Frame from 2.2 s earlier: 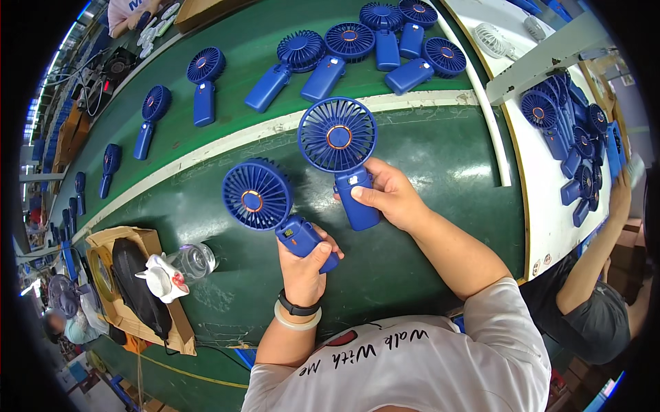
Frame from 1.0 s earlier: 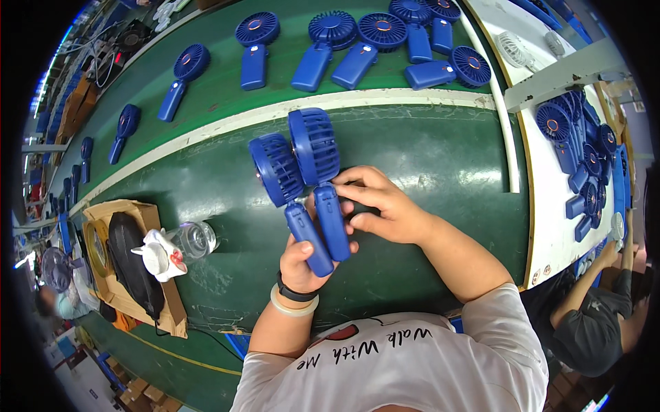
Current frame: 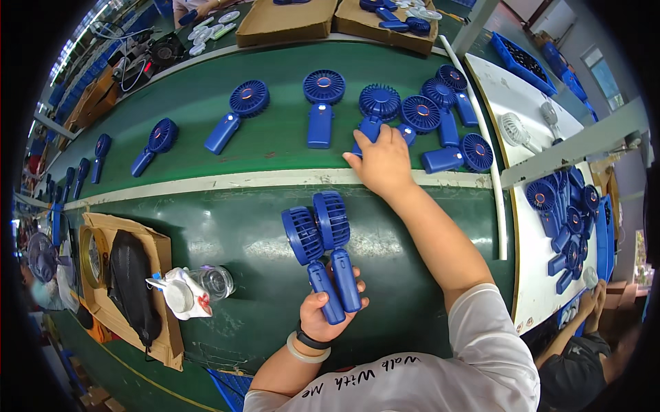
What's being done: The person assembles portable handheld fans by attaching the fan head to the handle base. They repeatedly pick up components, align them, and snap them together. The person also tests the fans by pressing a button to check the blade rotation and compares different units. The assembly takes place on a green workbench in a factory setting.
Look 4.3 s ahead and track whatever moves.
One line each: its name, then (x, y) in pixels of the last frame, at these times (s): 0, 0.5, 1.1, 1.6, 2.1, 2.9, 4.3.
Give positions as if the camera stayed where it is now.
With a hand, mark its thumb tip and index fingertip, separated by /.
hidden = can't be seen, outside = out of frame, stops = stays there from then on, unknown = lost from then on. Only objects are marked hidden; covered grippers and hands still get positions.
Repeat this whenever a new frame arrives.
blue handheld fan: (312, 262) (307, 261) (299, 255) (293, 259) (300, 262) (295, 268) (346, 233)
blue handheld fan: (337, 248) (330, 245) (322, 241) (317, 243) (326, 246) (320, 244) (374, 226)
blue handheld fan: (373, 115) (339, 170) (365, 219) (347, 234) (354, 237) (373, 234) (389, 265)
left hand: (323, 297)/(338, 261) (319, 294)/(333, 257) (311, 280)/(328, 255) (302, 289)/(323, 253) (306, 299)/(331, 250) (333, 305)/(332, 254) (370, 299)/(361, 264)
right hand: (353, 154)/(362, 135) (403, 178)/(387, 163) (390, 236)/(394, 200) (404, 223)/(360, 222) (374, 246)/(366, 227) (370, 243)/(365, 221) (433, 245)/(362, 237)

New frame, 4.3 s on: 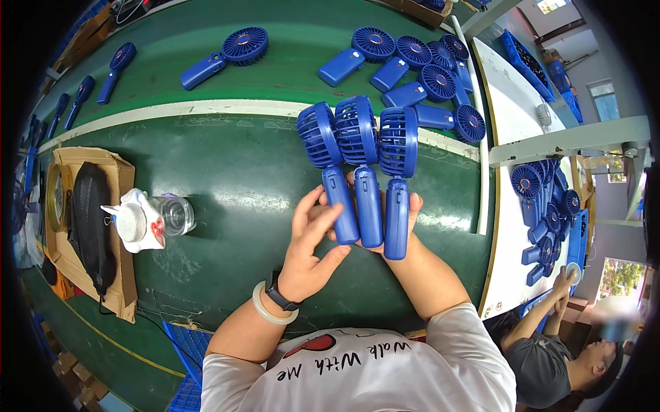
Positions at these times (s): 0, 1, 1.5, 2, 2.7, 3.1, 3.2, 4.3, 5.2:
blue handheld fan: (330, 170) (518, 235) (510, 186) (533, 166) hidden hidden hidden hidden hidden
blue handheld fan: (362, 167) (528, 219) (523, 180) hidden hidden hidden hidden hidden hidden
blue handheld fan: (398, 177) (537, 207) (536, 177) hidden hidden hidden hidden hidden hidden
blue handheld fan: (358, 54) (358, 54) (358, 54) (358, 54) (373, 76) (337, 129) (337, 132) (316, 140) (303, 138)
blue handheld fan: (227, 57) (227, 57) (227, 57) (227, 57) (227, 57) (227, 57) (227, 57) (322, 39) (381, 111)
left hand: (348, 249)/(342, 207) (325, 236)/(335, 216) (327, 240)/(336, 220) (343, 214)/(352, 197) (340, 94)/(363, 98) (317, 168)/(345, 156) (335, 180)/(341, 151) (333, 169)/(328, 143) (323, 166)/(315, 141)
right hand: (422, 196)/(346, 177) (506, 251)/(521, 226) (507, 207)/(530, 190) (529, 175)/(550, 169) (411, 160)/(411, 147) (410, 160)/(410, 149) (408, 158)/(408, 149) (324, 61)/(338, 44) (411, 127)/(371, 126)

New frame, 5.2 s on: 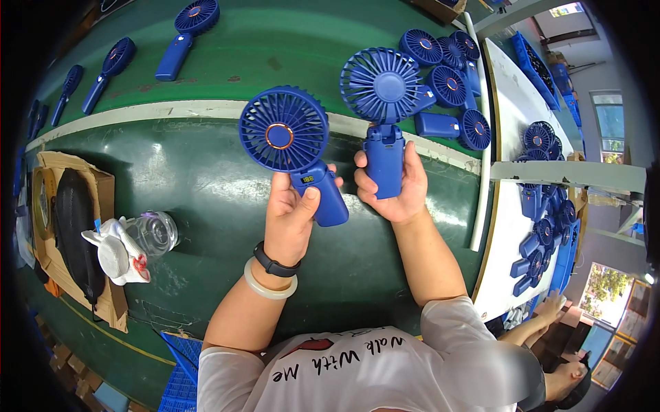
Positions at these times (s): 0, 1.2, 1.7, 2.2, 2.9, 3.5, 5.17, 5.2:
blue handheld fan: (294, 152) (297, 161) (300, 161) (301, 160) (293, 164) (298, 166) (296, 192) (295, 192)
blue handheld fan: (383, 118) (453, 133) (465, 133) (459, 141) (388, 123) (408, 136) (411, 164) (412, 165)
blue handheld fan: (417, 54) (417, 54) (417, 54) (417, 54) (354, 43) (404, 148) (388, 149) (389, 148)
left hand: (315, 186)/(308, 154) (338, 218)/(326, 183) (338, 218)/(322, 171) (341, 219)/(317, 158) (329, 217)/(299, 166) (335, 222)/(303, 169) (344, 243)/(322, 178) (345, 243)/(323, 178)
right hand: (415, 140)/(372, 138) (362, 163)/(356, 140) (363, 161)/(359, 138) (350, 165)/(345, 148) (348, 79)/(366, 57) (417, 209)/(377, 157) (374, 180)/(372, 151) (375, 180)/(373, 151)

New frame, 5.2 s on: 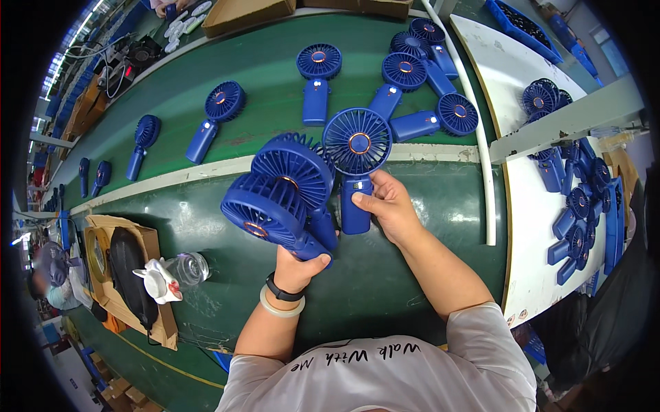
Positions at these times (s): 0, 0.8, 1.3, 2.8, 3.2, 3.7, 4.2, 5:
blue handheld fan: (275, 222) (492, 222) (528, 234) (533, 178) (537, 185) stops
blue handheld fan: (301, 187) (516, 237) (543, 251) hidden hidden hidden hidden hidden
blue handheld fan: (357, 165) (551, 268) (570, 279) hidden hidden hidden hidden hidden
blue handheld fan: (396, 84) (396, 84) (393, 82) (224, 221) stops
blue handheld fan: (439, 118) (439, 118) (439, 118) (353, 217) (330, 194) (292, 182) (275, 177) (277, 182)
blue handheld fan: (217, 119) (217, 119) (217, 119) (217, 119) (217, 119) (217, 119) (332, 95) (383, 94)
blue handheld fan: (318, 80) (318, 80) (318, 80) (318, 80) (318, 80) (318, 80) (318, 80) (414, 77)
left hand: (331, 258)/(309, 206) (421, 272)/(423, 223) (396, 134)/(383, 104) (344, 261)/(348, 219) (349, 246)/(335, 194) (313, 214)/(311, 178) (325, 222)/(302, 181) (331, 227)/(319, 202)
right hand: (353, 197)/(348, 171) (535, 272)/(505, 238) (555, 281)/(537, 248) (541, 196)/(563, 182) (472, 221)/(481, 202) (358, 166)/(353, 147) (311, 136)/(315, 108) (407, 127)/(421, 105)

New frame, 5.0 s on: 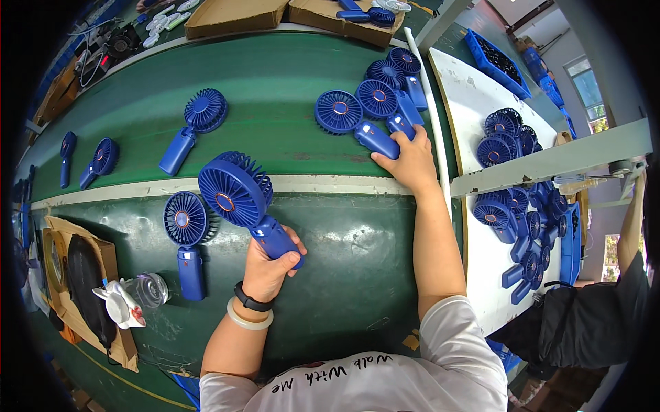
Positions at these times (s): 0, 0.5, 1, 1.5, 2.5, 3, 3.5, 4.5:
blue handheld fan: (250, 208) (251, 208) (256, 212) (254, 210) (263, 216) (259, 208) (248, 222) (243, 222)
blue handheld fan: (355, 122) (336, 174) (306, 208) (302, 203) (384, 243) (332, 210) (276, 241) (246, 264)
blue handheld fan: (387, 107) (313, 190) (298, 192) (304, 210) (314, 240) stops
left hand: (299, 255)/(286, 229) (300, 260)/(288, 231) (301, 268)/(291, 238) (298, 270)/(293, 239) (300, 271)/(293, 247) (299, 258)/(289, 238) (297, 276)/(286, 248) (291, 278)/(286, 243)
right hand: (375, 158)/(392, 136) (385, 209)/(334, 202) (335, 247)/(318, 216) (327, 242)/(328, 222) (363, 268)/(369, 212) (332, 242)/(349, 193) (320, 237)/(336, 207) (331, 250)/(309, 229)

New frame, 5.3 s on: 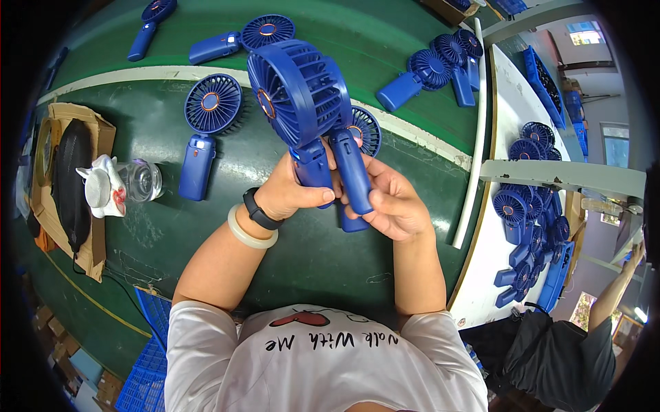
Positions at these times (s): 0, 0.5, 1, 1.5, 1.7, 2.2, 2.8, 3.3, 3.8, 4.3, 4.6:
blue handheld fan: (296, 124) (322, 112) (328, 117) (333, 120) (330, 118) (305, 105) (309, 114) (311, 122) (296, 113) (356, 141) (404, 181)
blue handheld fan: (340, 134) (422, 65) (439, 89) (438, 91) (436, 92) (428, 100) (409, 122) (401, 119) (339, 109) (396, 98) (430, 122)
left hand: (333, 196)/(334, 158) (277, 139)/(335, 137) (287, 148)/(338, 141) (291, 152)/(340, 145) (287, 151)/(339, 143) (269, 144)/(322, 134) (332, 193)/(337, 153) (334, 197)/(347, 130) (280, 168)/(335, 125) (370, 208)/(356, 148) (382, 237)/(378, 156)
right hand: (377, 194)/(345, 152) (447, 100)/(417, 91) (464, 155)/(409, 108) (457, 161)/(406, 107) (449, 163)/(402, 102) (435, 126)/(418, 108) (393, 149)/(396, 124) (367, 161)/(376, 127) (384, 163)/(386, 146) (346, 197)/(362, 165) (388, 216)/(399, 173)

